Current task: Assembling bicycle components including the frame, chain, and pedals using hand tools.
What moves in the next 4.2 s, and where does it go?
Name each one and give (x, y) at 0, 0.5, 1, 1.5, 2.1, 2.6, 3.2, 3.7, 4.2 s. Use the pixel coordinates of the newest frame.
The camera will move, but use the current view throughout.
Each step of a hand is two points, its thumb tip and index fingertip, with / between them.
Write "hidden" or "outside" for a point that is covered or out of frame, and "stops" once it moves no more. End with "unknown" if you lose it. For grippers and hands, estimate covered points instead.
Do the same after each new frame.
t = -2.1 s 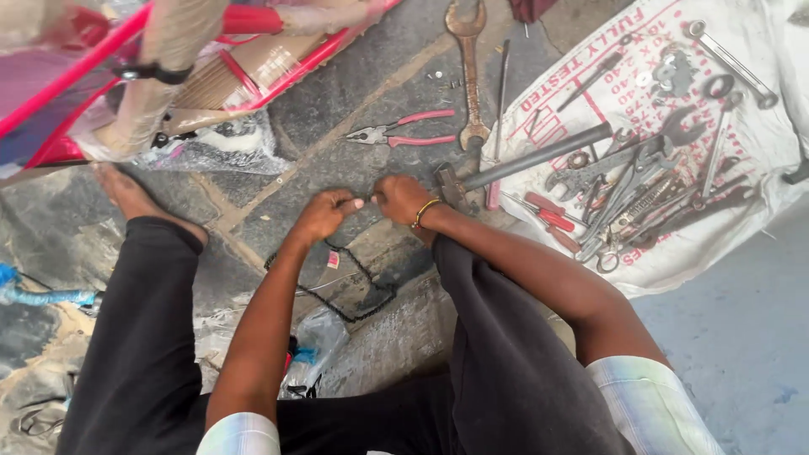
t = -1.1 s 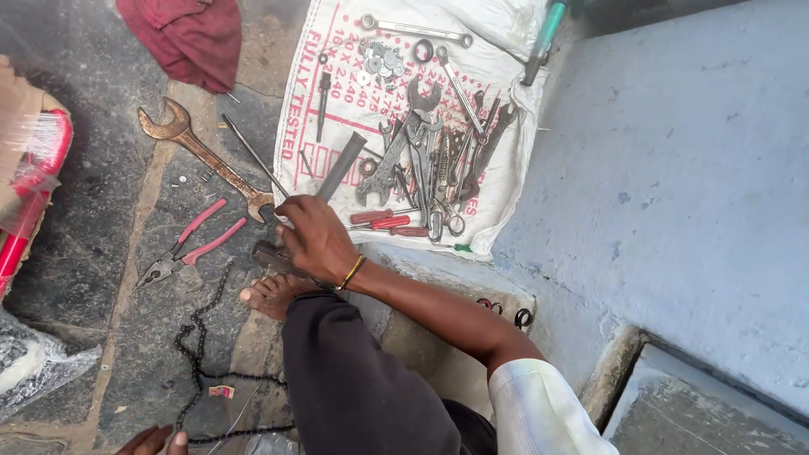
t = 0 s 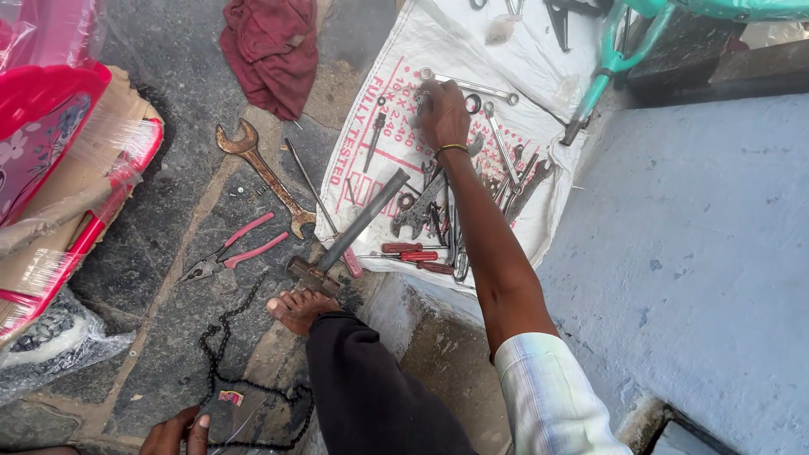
bunch of steel spanners: (436, 202) (436, 202) (436, 202) (436, 202) (436, 202) (436, 202) (436, 202) (436, 202) (472, 208)
left hand: (202, 416)/(193, 409) (204, 418)/(195, 411) (208, 417)/(197, 408) (210, 414)/(200, 408) (207, 421)/(199, 414) (201, 427)/(193, 418) (212, 413)/(199, 410) (206, 423)/(194, 413) (212, 429)/(202, 419)
right hand: (426, 99)/(422, 89) (455, 107)/(453, 99) (469, 119)/(464, 111) (479, 106)/(476, 94) (462, 109)/(463, 107) (512, 137)/(512, 131) (556, 187)/(554, 190) (533, 195)/(535, 191) (502, 195)/(507, 183)

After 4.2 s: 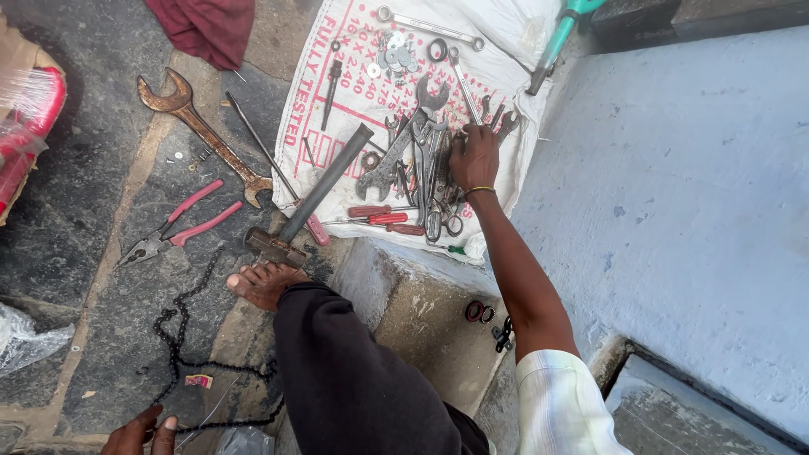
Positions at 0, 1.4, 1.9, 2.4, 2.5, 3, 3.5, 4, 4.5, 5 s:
left hand: (169, 416)/(156, 408) (173, 422)/(162, 413) (176, 419)/(164, 408) (179, 421)/(168, 409) (179, 418)/(168, 408) (184, 419)/(176, 409) (233, 297)/(225, 280) (225, 292)/(216, 268) (226, 281)/(248, 279) (227, 278)/(247, 284)
right hand: (454, 144)/(459, 132) (440, 98)/(439, 79) (424, 84)/(421, 78) (411, 86)/(406, 76) (415, 92)/(411, 79) (396, 90)/(397, 80) (252, 302)/(243, 294) (254, 304)/(249, 300) (254, 291)/(251, 291) (259, 289)/(255, 289)

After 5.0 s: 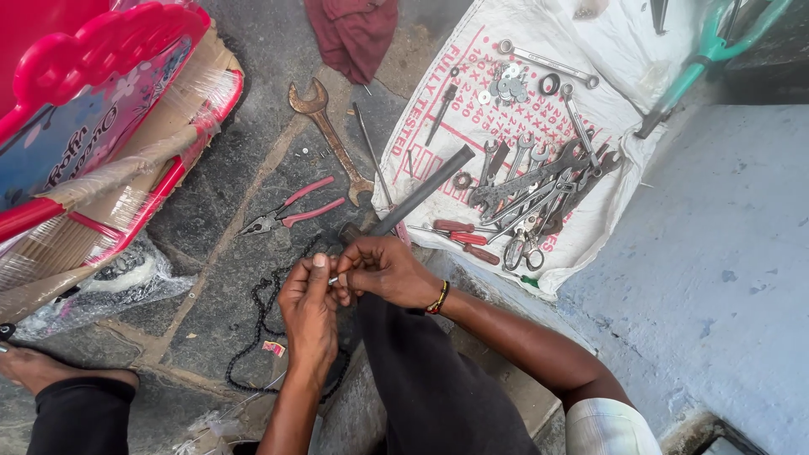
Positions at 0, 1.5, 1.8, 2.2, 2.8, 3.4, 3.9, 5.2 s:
black bicycle chain: (260, 329) (260, 329) (260, 329) (260, 329) (201, 367) (265, 370) (196, 357) (103, 398)
pink-handled pliers: (286, 212) (278, 220) (257, 215) (225, 172) stops
left hand: (321, 258)/(335, 267) (267, 248)/(250, 214) (254, 235)/(233, 220) (257, 230)/(241, 219) (296, 270)/(287, 263) (259, 181)/(256, 165) (298, 256)/(292, 248) (294, 277)/(287, 269)
right hand: (346, 274)/(342, 273) (328, 254)/(324, 244) (325, 255)/(322, 245) (297, 214)/(293, 204) (318, 248)/(308, 237) (322, 242)/(315, 233) (316, 234)/(311, 227) (312, 250)/(305, 244)

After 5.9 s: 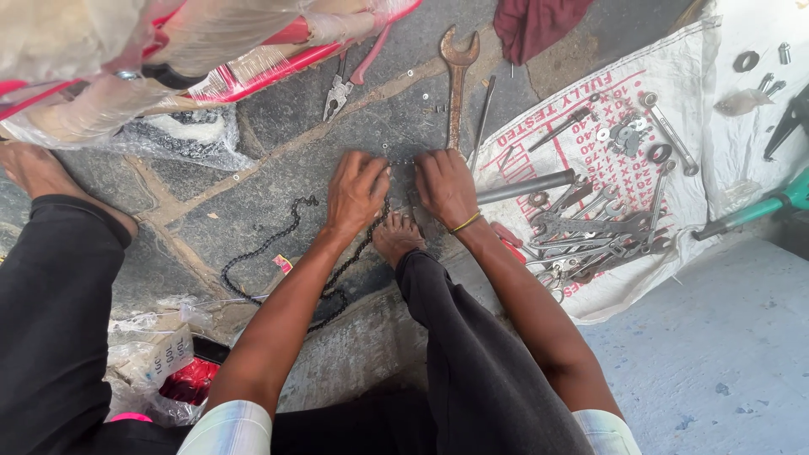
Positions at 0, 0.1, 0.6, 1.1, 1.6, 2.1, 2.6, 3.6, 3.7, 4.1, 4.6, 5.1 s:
black bicycle chain: (259, 250) (260, 248) (259, 247) (260, 251) (263, 250) (261, 250) (261, 251) (256, 250) (260, 251) (293, 235) (303, 230) (294, 235)
metal-handled hammer: (499, 193) (499, 193) (506, 187) (487, 195) (488, 197) (461, 186) (436, 175) (432, 181) (444, 188) (473, 204) (481, 194) (481, 194)
thin metal nail punch: (508, 159) (508, 159) (508, 159) (508, 159) (508, 159) (508, 159) (508, 159) (508, 159) (508, 159) (508, 159) (506, 151) (503, 142)
left hand: (386, 173)/(383, 163) (382, 159)/(380, 149) (382, 153)/(380, 143) (385, 154)/(382, 140) (384, 154)/(378, 143) (377, 154)/(377, 149) (380, 154)/(377, 150) (376, 159)/(375, 151) (376, 153)/(371, 150) (385, 158)/(379, 147) (413, 157)/(412, 151) (434, 183)/(436, 181)
right hand: (419, 170)/(417, 156) (415, 157)/(414, 143) (450, 170)/(451, 155) (483, 204)/(481, 187) (486, 204)/(485, 188) (453, 204)/(462, 205) (431, 194)/(445, 167) (430, 195)/(441, 166) (443, 208)/(454, 183) (485, 216)/(485, 198) (507, 151)/(516, 155) (513, 152)/(523, 148)

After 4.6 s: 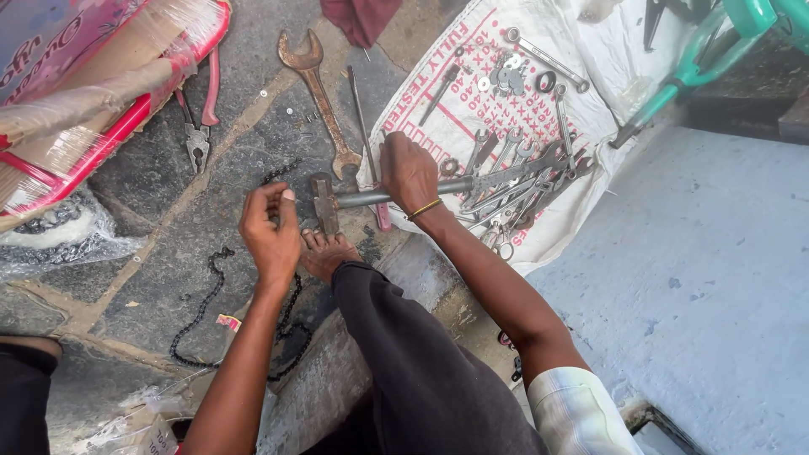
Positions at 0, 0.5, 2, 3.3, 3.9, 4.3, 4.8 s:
black bicycle chain: (202, 310) (196, 318) (179, 332) (177, 333) (181, 334) (178, 336) (186, 332)
metal-handled hammer: (377, 197) (377, 197) (352, 211) (412, 176) (427, 183) stops
thin metal nail punch: (394, 141) (391, 134) (252, 189) (285, 220) (306, 224) (321, 227) (307, 227)
left hand: (288, 193)/(286, 187) (322, 208)/(325, 205) (258, 188)/(261, 179) (286, 215)/(285, 208) (310, 231)/(312, 209) (290, 215)/(297, 202) (276, 212)/(289, 224)
right hand: (384, 148)/(394, 148) (391, 146)/(398, 139) (354, 224)/(350, 198) (379, 189)/(387, 165) (305, 239)/(305, 225) (336, 246)/(338, 240) (324, 244)/(327, 241)

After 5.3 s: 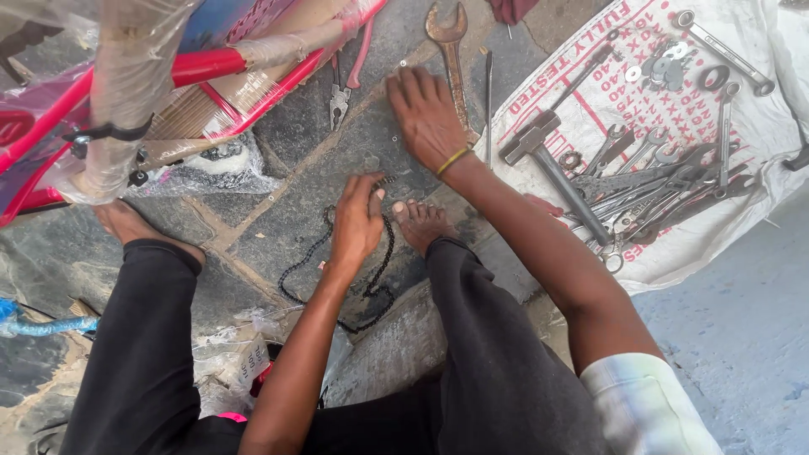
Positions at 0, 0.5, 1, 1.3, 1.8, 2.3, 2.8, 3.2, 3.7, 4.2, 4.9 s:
black bicycle chain: (297, 265) (295, 260) (365, 326) (368, 327) (368, 328) (363, 332) (362, 336) (358, 329) stops
pink-handled pliers: (343, 86) (362, 80) (412, 218) (384, 202) (391, 217) (384, 229) (393, 212) (394, 224) stops
thin metal nail punch: (432, 191) (447, 184) (463, 176) stops
left hand: (378, 191)/(382, 175) (370, 192)/(365, 181) (333, 162)/(336, 169) (338, 170)/(343, 179) (344, 230)/(338, 220) (349, 236)/(351, 231) (348, 223)/(354, 224) (351, 219)/(349, 220) (354, 230)/(349, 231) (354, 221)/(351, 223) (356, 216)/(362, 227)
right hand: (404, 113)/(393, 77) (387, 99)/(395, 79) (428, 254)/(419, 237) (387, 236)/(376, 213) (399, 251)/(404, 246) (406, 246)/(403, 265) (405, 240)/(399, 241) (409, 260)/(405, 257) (414, 251)/(410, 235) (410, 254)/(403, 246) (416, 245)/(410, 230)

